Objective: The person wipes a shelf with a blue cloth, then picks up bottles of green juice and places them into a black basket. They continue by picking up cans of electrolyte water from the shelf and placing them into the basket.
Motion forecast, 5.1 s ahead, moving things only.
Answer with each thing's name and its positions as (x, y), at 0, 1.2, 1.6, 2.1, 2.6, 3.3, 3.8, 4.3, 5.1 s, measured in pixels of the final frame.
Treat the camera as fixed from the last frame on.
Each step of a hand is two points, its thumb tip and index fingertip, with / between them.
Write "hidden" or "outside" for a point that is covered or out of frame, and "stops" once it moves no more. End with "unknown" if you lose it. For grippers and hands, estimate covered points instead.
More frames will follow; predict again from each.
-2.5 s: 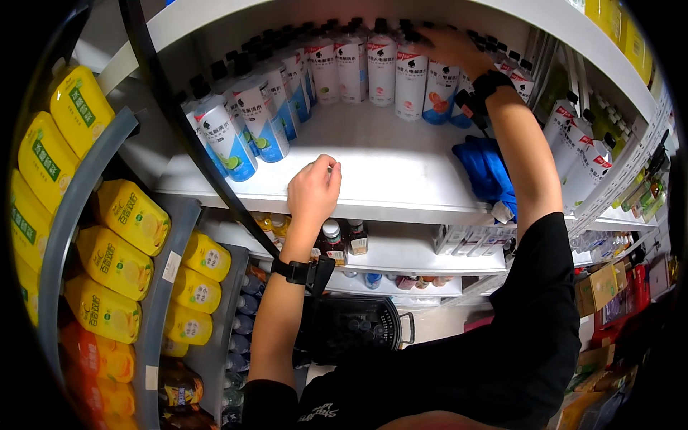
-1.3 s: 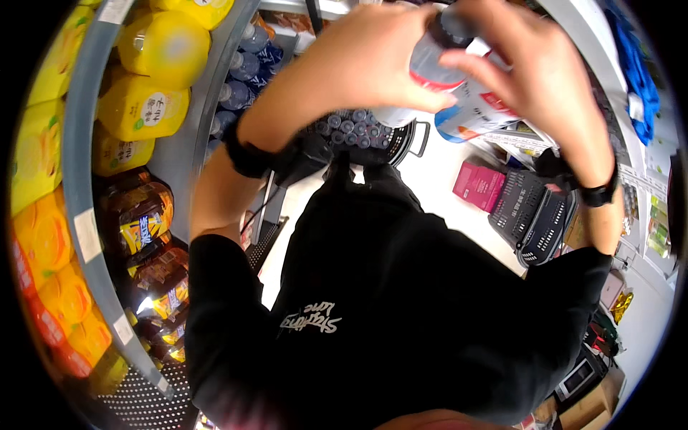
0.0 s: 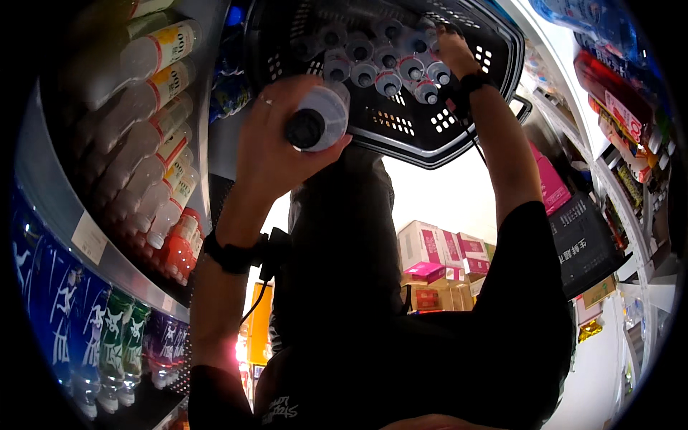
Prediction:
white electrolyte water bottle: (320, 114) (331, 71) (330, 68) hidden hidden hidden hidden hidden hidden
blue-and-white grapefruit electrolyte water bottle: (424, 41) (425, 39) (418, 21) hidden hidden hidden hidden hidden hidden
left hand: (342, 136)/(321, 81) (329, 89)/(327, 57) (319, 93)/(316, 64) unknown
right hand: (435, 47)/(437, 34) (433, 36)/(451, 27) (429, 32)/(439, 29) outside/(579, 425) unknown

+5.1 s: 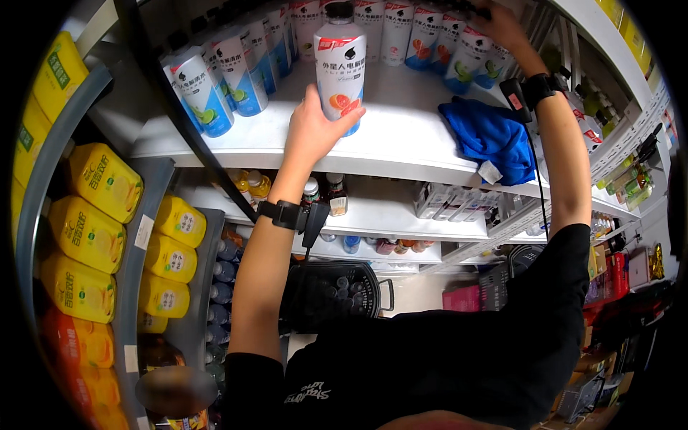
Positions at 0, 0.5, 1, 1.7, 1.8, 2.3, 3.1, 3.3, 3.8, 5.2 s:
blue-and-white grapefruit electrolyte water bottle: (340, 73) (350, 79) (344, 84) (278, 246) (276, 274) (298, 286) (318, 290) (317, 286) hidden hidden
blue-and-white lime electrolyte water bottle: (467, 58) (401, 83) (404, 96) (403, 229) (375, 263) (333, 283) (329, 283) (328, 280) hidden hidden
left hand: (362, 112)/(328, 95) (363, 121)/(340, 94) (340, 65)/(320, 46) (206, 209)/(203, 194) (255, 251)/(243, 241) (303, 288)/(296, 284) (322, 296)/(319, 289) (319, 293)/(317, 288) (320, 295)/(321, 293) (304, 108)/(297, 113)
right hand: (469, 15)/(473, 5) (405, 20)/(406, 5) (387, 27)/(394, 19) (436, 204)/(445, 174) (399, 245)/(404, 219) (340, 286)/(342, 277) (333, 286)/(332, 279) (336, 285)/(334, 278) (341, 292)/(334, 280) outside

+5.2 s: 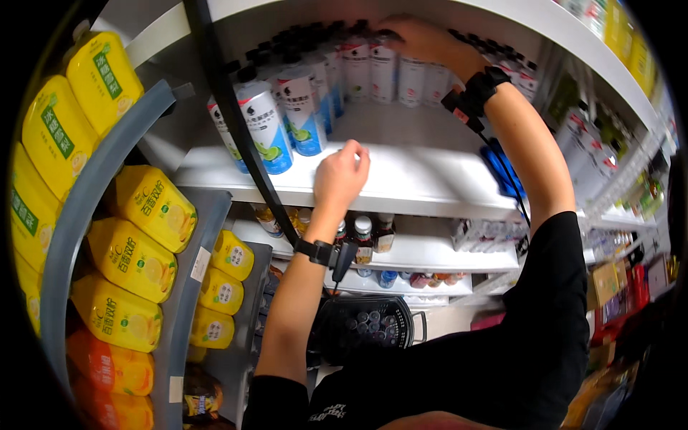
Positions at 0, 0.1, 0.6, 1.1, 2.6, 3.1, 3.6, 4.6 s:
white lime electrolyte water bottle: (356, 69) (356, 69) (352, 73) (372, 98) hidden (341, 305) (329, 332) (335, 331)
white electrolyte water bottle: (383, 71) (383, 71) (378, 76) (413, 104) hidden (400, 321) (366, 325) (343, 331)
left hand: (366, 151)/(358, 155) (365, 152)/(358, 156) (360, 155)/(353, 161) (368, 148)/(349, 136) unknown
right hand: (386, 43)/(379, 26) (372, 36)/(366, 22) (345, 39)/(347, 27) (371, 58)/(376, 36) unknown

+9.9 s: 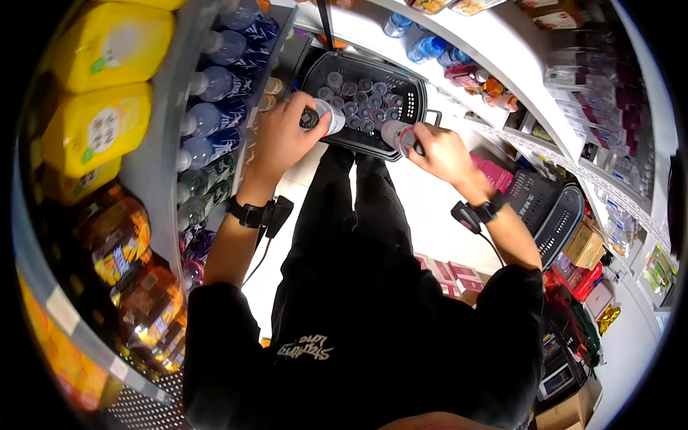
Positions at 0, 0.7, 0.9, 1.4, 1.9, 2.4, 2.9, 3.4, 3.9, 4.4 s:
white electrolyte water bottle: (326, 118) (327, 123) (325, 119) (326, 119) (332, 94) (337, 92) (331, 89) hidden hidden hidden
white electrolyte water bottle: (399, 135) (381, 134) (377, 132) (380, 131) (379, 128) (383, 131) (383, 129) hidden hidden hidden
left hand: (327, 115)/(310, 106) (327, 132)/(321, 122) (324, 133)/(319, 122) (326, 127)/(319, 119) (331, 102)/(325, 94) (341, 100)/(327, 93) (336, 95)/(327, 90) (349, 73)/(350, 71) unknown
right hand: (413, 148)/(423, 137) (384, 147)/(384, 136) (377, 146)/(378, 134) (388, 138)/(387, 129) (383, 137)/(382, 133) (389, 137)/(387, 133) (394, 133)/(394, 129) (422, 106)/(420, 95) unknown

